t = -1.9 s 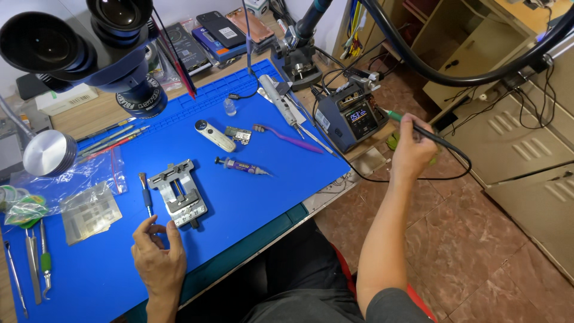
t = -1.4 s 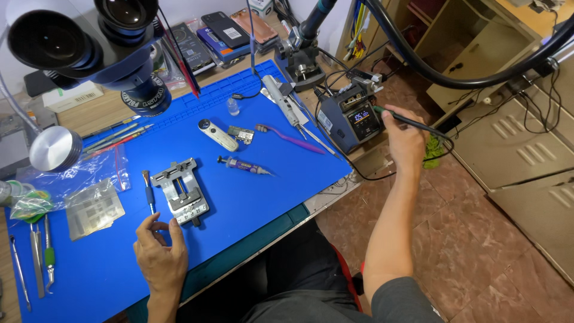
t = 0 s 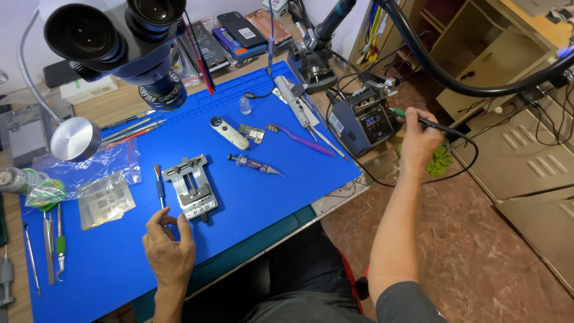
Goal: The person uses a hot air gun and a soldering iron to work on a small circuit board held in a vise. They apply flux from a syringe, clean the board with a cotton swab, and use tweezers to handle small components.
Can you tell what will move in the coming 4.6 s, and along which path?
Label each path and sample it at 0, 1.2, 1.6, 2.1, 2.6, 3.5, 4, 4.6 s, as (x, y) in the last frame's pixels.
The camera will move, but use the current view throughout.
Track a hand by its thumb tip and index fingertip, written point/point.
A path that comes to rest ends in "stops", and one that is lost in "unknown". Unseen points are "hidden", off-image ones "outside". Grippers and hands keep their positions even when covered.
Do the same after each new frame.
soldering iron with green grip: (413, 117) (380, 145) (308, 159) (262, 174) (233, 200) (232, 201) stops
small green solder wire spool: hidden hidden (68, 189) (83, 199) stops
left hand: (183, 217)/(168, 208) (61, 214)/(40, 209) (108, 197)/(110, 198) (85, 198)/(75, 184) (188, 221)/(170, 190) stops
right hand: (407, 110)/(406, 111) (394, 146)/(386, 150) (308, 155)/(307, 150) (250, 176)/(253, 164) (223, 200)/(223, 196) (221, 203)/(226, 197) (218, 203)/(221, 196) (218, 203)/(220, 195)

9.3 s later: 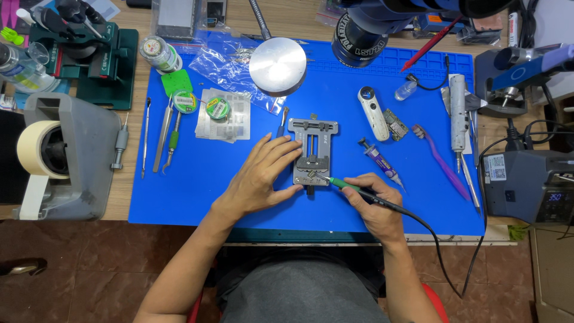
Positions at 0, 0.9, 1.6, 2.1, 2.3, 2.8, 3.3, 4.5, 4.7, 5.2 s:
soldering iron with green grip: (358, 190) (356, 191) (432, 213) outside outside outside (550, 223) (389, 183) (385, 180) (380, 177)
flux syringe with purple label: (381, 162) (381, 162) (381, 162) (381, 162) (381, 162) (381, 162) (381, 162) (265, 151) (268, 152) (274, 151)
left hand: (303, 186)/(304, 150) (303, 186)/(304, 149) (306, 188)/(308, 152) (280, 159)/(287, 151) (258, 164)/(266, 156) (210, 162)/(213, 151) (201, 164)/(201, 156) (233, 136)/(264, 163) (245, 132)/(267, 164) (260, 129)/(273, 160)
right hand: (344, 186)/(346, 179) (341, 188)/(345, 181) (423, 204)/(423, 204) outside outside outside (539, 230)/(528, 218) (365, 181)/(370, 185) (359, 181)/(364, 182) (359, 180)/(360, 180)

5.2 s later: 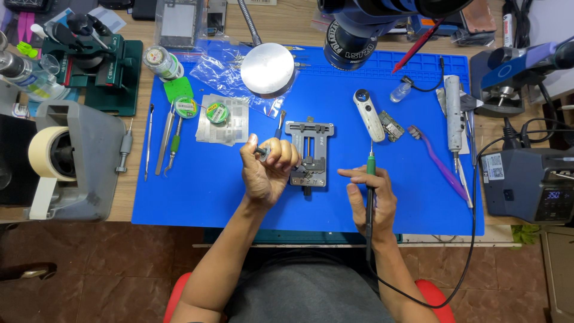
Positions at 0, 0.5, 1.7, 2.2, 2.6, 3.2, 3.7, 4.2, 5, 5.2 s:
soldering iron with green grip: (370, 179) (370, 181) (368, 190) (353, 193) stops
flux syringe with purple label: (271, 156) (271, 157) (271, 160) (277, 169) (280, 172) (278, 176) (278, 176) (278, 174) stops
left hand: (253, 134)/(266, 164) (254, 135)/(266, 164) (255, 138)/(267, 168) (264, 152)/(275, 180) (269, 159)/(278, 185) (266, 164)/(275, 189) (265, 164)/(276, 188) (266, 162)/(276, 188) (263, 157)/(274, 185) (262, 157)/(273, 184)
right hand: (351, 182)/(352, 183) (351, 183)/(350, 183) (364, 183)/(353, 168) (345, 185)/(344, 183) stops

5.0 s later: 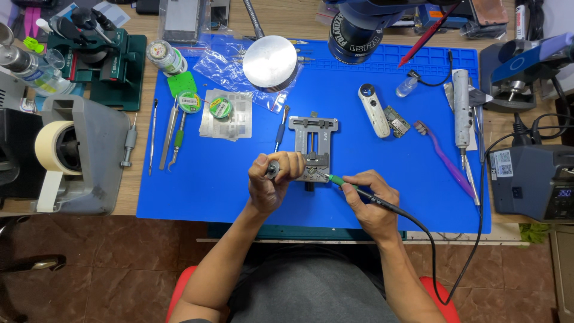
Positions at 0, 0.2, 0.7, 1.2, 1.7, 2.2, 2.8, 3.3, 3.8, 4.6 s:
flux syringe with purple label: (278, 169) (278, 169) (276, 168) (271, 138) (249, 146) (236, 157) stops
left hand: (266, 153)/(276, 181) (265, 153)/(276, 180) (262, 153)/(275, 180) (278, 146)/(278, 127) (264, 145)/(258, 129) (287, 155)/(293, 148) stops

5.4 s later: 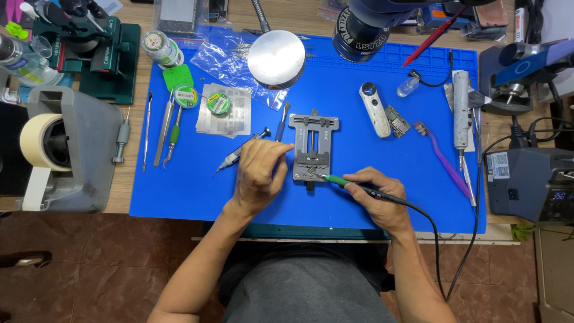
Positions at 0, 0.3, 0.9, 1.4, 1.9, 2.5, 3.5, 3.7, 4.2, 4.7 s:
left hand: (283, 154)/(293, 146) (283, 154)/(293, 146) (283, 153)/(293, 145) (283, 153)/(293, 145) (283, 153)/(293, 145) (282, 154)/(293, 144) (301, 192)/(307, 132) (299, 193)/(305, 132) unknown

